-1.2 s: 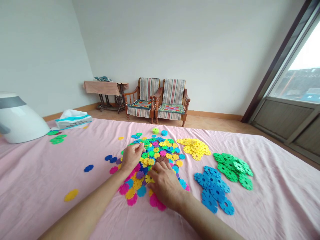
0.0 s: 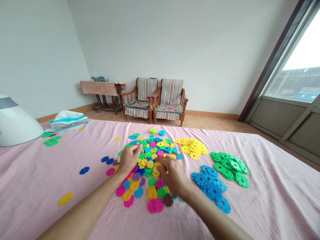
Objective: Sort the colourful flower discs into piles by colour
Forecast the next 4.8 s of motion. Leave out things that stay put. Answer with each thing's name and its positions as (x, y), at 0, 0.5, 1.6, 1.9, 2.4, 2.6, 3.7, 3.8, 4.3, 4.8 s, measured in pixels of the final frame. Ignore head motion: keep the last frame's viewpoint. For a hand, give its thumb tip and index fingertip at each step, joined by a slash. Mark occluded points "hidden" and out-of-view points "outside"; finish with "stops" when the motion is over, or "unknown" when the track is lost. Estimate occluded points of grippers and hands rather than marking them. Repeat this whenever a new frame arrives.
yellow flower disc: (158, 167) (195, 148) hidden hidden hidden hidden hidden hidden hidden hidden
green flower disc: hidden hidden hidden hidden (147, 175) (148, 176) (191, 154) (210, 153) hidden hidden
right hand: (161, 167)/(159, 173) (196, 147)/(194, 142) (164, 174)/(157, 176) (151, 179)/(150, 174) (148, 182)/(149, 175) (151, 181)/(152, 176) (194, 152)/(190, 153) (213, 150)/(209, 150) (225, 151)/(222, 148) (173, 196)/(167, 179)

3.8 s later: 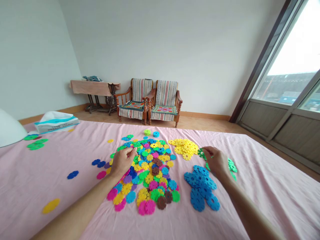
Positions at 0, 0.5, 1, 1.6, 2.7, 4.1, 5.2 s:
blue flower disc: hidden hidden hidden hidden (165, 177) (166, 179) (197, 169)
left hand: (136, 149)/(137, 156) (136, 149)/(136, 156) (137, 150)/(137, 157) (138, 150)/(137, 158) (143, 168)/(154, 171) (150, 167)/(155, 164) (158, 169)/(161, 170)
right hand: (204, 150)/(201, 150) (216, 151)/(213, 148) (165, 197)/(159, 180) (166, 180)/(156, 173) (173, 175)/(163, 168) (168, 175)/(162, 176) (197, 163)/(195, 169)

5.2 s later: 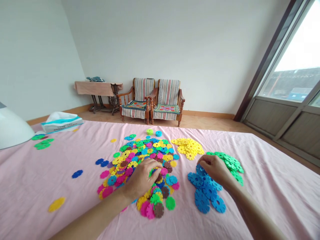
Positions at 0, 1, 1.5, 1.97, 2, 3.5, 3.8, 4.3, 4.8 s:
yellow flower disc: hidden hidden hidden hidden hidden (142, 150) (142, 150) (141, 152) (173, 148)
left hand: (161, 169)/(164, 170) (139, 161)/(143, 158) (141, 152)/(145, 153) (111, 207)/(118, 167) (113, 203)/(119, 167) (142, 172)/(151, 165) (141, 165)/(146, 160) (143, 153)/(143, 151) (172, 148)/(172, 149)
right hand: (201, 163)/(199, 169) (178, 175)/(172, 175) (176, 175)/(171, 177) (176, 174)/(169, 174) (176, 174)/(169, 174) unknown

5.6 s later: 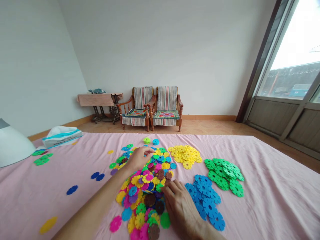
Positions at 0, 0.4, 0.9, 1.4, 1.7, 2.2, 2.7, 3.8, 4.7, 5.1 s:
yellow flower disc: (122, 168) (122, 169) (117, 167) (177, 151) hidden hidden hidden hidden hidden hidden
yellow flower disc: hidden hidden hidden hidden hidden (132, 169) (134, 164) (180, 150) hidden hidden
left hand: (152, 154)/(154, 154) (125, 167)/(125, 163) (120, 164)/(121, 164) (176, 149)/(177, 147) (167, 150)/(168, 149) (126, 172)/(134, 168) (130, 167)/(136, 165) (175, 149)/(177, 148) (142, 157)/(143, 154) (138, 159)/(137, 164)

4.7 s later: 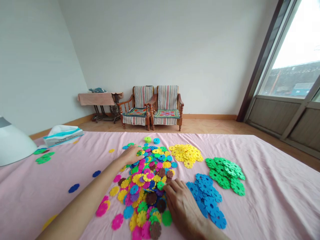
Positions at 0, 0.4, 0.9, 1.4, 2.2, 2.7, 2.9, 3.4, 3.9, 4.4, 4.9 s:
yellow flower disc: hidden (138, 159) (166, 153) (175, 151) hidden hidden hidden hidden hidden hidden hidden
green flower disc: hidden hidden hidden hidden hidden hidden (139, 159) (158, 169) hidden hidden hidden
left hand: (143, 156)/(144, 153) (139, 158)/(138, 162) (168, 152)/(166, 154) (172, 154)/(175, 154) (148, 171)/(149, 175) (146, 160)/(147, 161) (141, 157)/(142, 158) (156, 167)/(154, 166) (145, 167)/(145, 168) (141, 170)/(144, 169) (142, 172)/(146, 170)
right hand: (167, 193)/(164, 197) (167, 193)/(164, 198) (167, 194)/(164, 196) (168, 195)/(164, 195) (168, 192)/(164, 191) (169, 191)/(164, 189) (169, 192)/(164, 188) (163, 176)/(161, 172) unknown

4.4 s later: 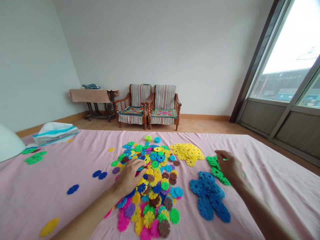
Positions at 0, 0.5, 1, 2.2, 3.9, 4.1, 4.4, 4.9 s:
blue flower disc: (154, 156) (154, 156) (156, 161) (225, 161) (206, 176) (204, 175) hidden hidden
right hand: (218, 155)/(214, 154) (158, 161)/(156, 158) (156, 167)/(156, 161) (222, 151)/(216, 150) (204, 171)/(201, 175) (203, 166)/(205, 173) (181, 167)/(177, 168) (168, 164)/(171, 160)

